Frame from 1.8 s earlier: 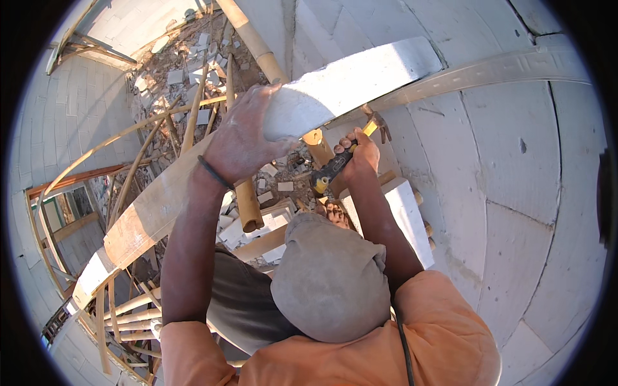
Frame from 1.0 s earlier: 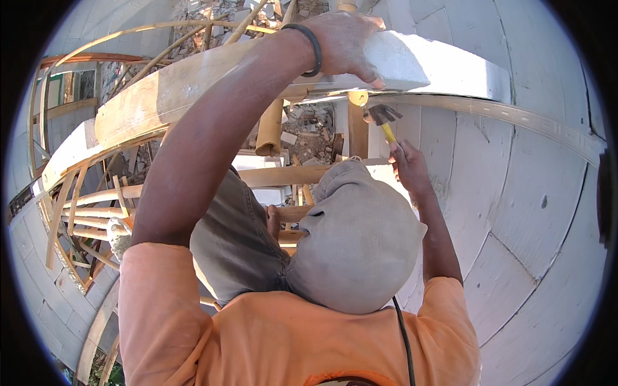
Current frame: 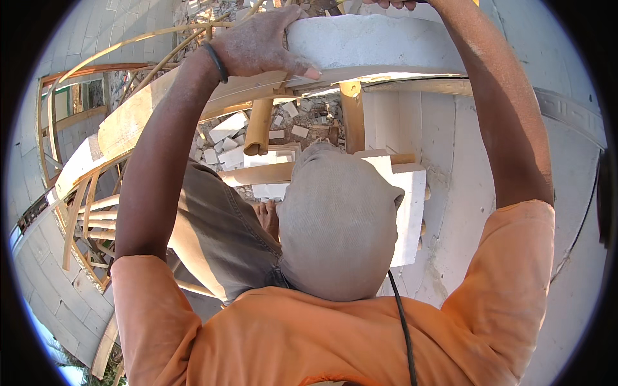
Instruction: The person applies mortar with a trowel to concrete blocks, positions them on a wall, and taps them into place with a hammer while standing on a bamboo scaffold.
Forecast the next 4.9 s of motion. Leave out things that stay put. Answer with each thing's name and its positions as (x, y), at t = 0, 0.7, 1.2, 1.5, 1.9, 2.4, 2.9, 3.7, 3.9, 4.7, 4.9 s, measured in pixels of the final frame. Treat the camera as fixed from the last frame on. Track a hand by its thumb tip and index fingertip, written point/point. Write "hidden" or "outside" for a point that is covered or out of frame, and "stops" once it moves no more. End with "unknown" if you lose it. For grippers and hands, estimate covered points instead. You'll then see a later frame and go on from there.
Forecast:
claw hammer with yellow and black handle: (437, 4) (415, 16) (393, 204) (329, 195) (274, 164) (390, 109) (423, 115) (394, 127) (445, 111) (459, 129) (457, 126)
left hand: (315, 80)/(305, 26) (304, 90)/(268, 64) (220, 114)/(203, 99) (300, 49)/(295, 29) (290, 70)/(325, 40) (306, 58)/(308, 44) (308, 70)/(310, 45) (381, 82)/(389, 28) (374, 80)/(383, 24) (381, 83)/(390, 28) unknown
right hand: outside (417, 28)/(426, 37) (378, 205)/(371, 198) (322, 190)/(318, 202) (271, 154)/(268, 158) (359, 123)/(370, 131) (400, 122)/(407, 136) (382, 140)/(389, 143) (423, 116)/(429, 120) (435, 126)/(436, 140) (442, 129)/(441, 144)

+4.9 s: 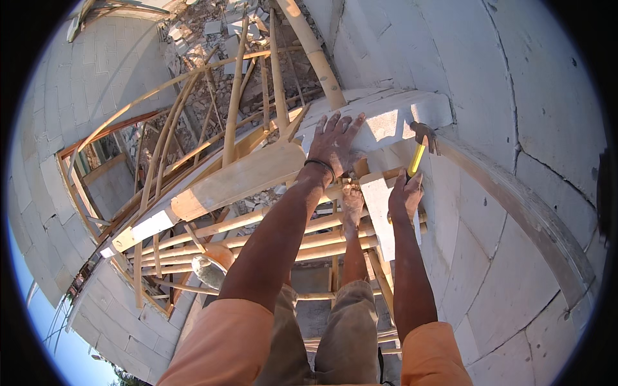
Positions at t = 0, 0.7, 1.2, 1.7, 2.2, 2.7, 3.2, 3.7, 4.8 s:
claw hammer with yellow and black handle: (415, 162) (399, 167) (407, 170) (406, 164) (387, 166) (423, 160) (425, 166) hidden (374, 332)
right hand: (403, 169)/(407, 175) (387, 178)/(394, 180) (393, 176)/(396, 176) (392, 173)/(402, 174) (377, 180)/(382, 182) (406, 165)/(411, 168) (408, 173)/(414, 175) (427, 335)/(431, 338) (363, 339)/(364, 333)

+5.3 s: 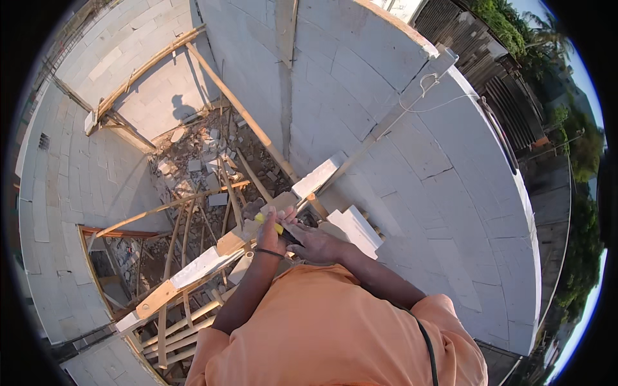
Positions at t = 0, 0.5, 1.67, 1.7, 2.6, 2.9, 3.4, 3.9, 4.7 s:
claw hammer with yellow and black handle: (277, 228) (282, 344) (259, 304) (259, 305) (237, 329) (233, 327) (235, 329) (237, 334) (233, 329)
mortar trowel with wooden handle: hidden hidden (229, 306) (229, 306) (249, 308) (241, 312) (230, 309) (242, 322) (333, 224)
left hand: (270, 207)/(283, 211) (257, 350)/(258, 346) (251, 308)/(252, 303) (252, 309)/(253, 304) (235, 322)/(237, 324) (231, 320)/(234, 323) (232, 323)/(235, 325) (232, 327)/(235, 328) (231, 314)/(230, 318)
right hand: (292, 245)/(287, 222) (386, 208)/(387, 208) (233, 304)/(232, 303) (233, 303)/(232, 302) (259, 309)/(260, 307) (253, 312)/(252, 310) (228, 310)/(236, 309) (239, 312)/(244, 323) (331, 230)/(333, 236)

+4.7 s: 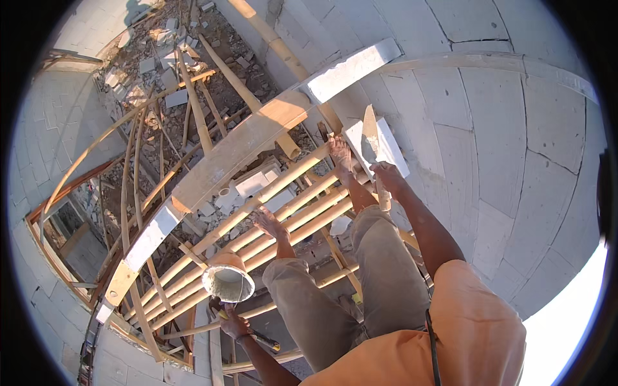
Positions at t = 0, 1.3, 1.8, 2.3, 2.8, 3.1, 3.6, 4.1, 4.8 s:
claw hammer with yellow and black handle: (237, 325) (255, 274) (261, 278) (273, 283) (289, 287) (294, 287) (296, 281) (280, 268) (276, 269)
mortar trowel with wooden handle: (375, 154) (311, 112) (304, 118) (313, 140) (315, 121) (320, 120) (324, 133) (312, 119) (327, 103)
left hand: (228, 305)/(227, 306) (259, 274)/(257, 272) (270, 272)/(259, 276) (278, 283)/(272, 279) (294, 285)/(289, 281) (299, 285)/(293, 282) (301, 281)/(295, 276) (281, 268)/(280, 260) (283, 269)/(278, 266)
right hand: (372, 166)/(372, 173) (308, 117)/(300, 121) (300, 129)/(297, 129) (312, 142)/(306, 143) (312, 123)/(311, 128) (320, 121)/(317, 125) (323, 132)/(315, 133) (309, 118)/(306, 120) (323, 102)/(316, 101)

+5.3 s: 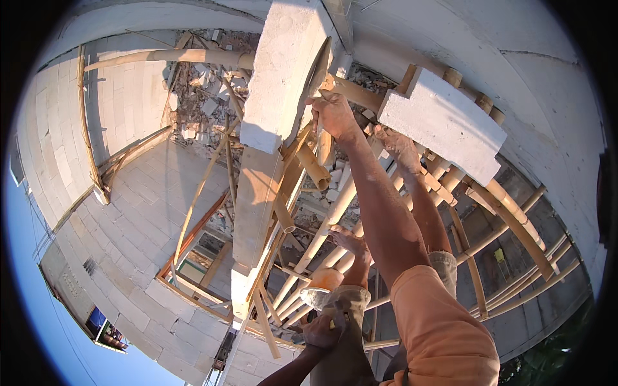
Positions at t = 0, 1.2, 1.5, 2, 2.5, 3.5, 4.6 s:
claw hammer with yellow and black handle: (326, 326) (357, 331) (383, 324) (368, 331) (378, 335) (374, 347) (351, 326)
mortar trowel with wooden handle: (317, 92) (381, 102) (338, 8) (291, 252) (312, 305) (332, 296) (266, 22)
left hand: (339, 323)/(332, 321) (368, 319)/(363, 318) (391, 314)/(385, 313) (367, 321)/(369, 318) (377, 334)/(372, 324) (371, 347)/(370, 338) (363, 320)/(355, 320)
right hand: (313, 102)/(310, 108) (384, 123)/(398, 126) (331, 30)/(351, 31) (294, 263)/(301, 256) (318, 310)/(322, 299) (343, 299)/(338, 290) (278, 32)/(253, 33)

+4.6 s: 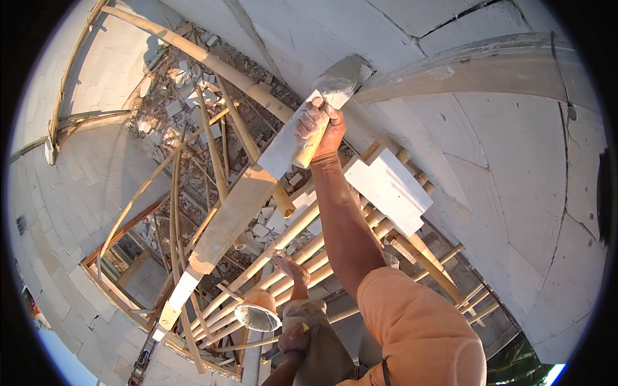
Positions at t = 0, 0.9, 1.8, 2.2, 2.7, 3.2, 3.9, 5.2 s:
mortar trowel with wooden handle: (330, 99) (328, 94) (329, 98) (314, 90) (312, 85) (321, 89) (331, 92) (359, 86)
right hand: (333, 109)/(320, 102) (326, 91)/(318, 94) (326, 100)/(319, 105) (307, 90)/(301, 92) (302, 85)/(298, 89) (310, 86)/(314, 91) (319, 92)/(315, 91) (347, 102)/(349, 107)

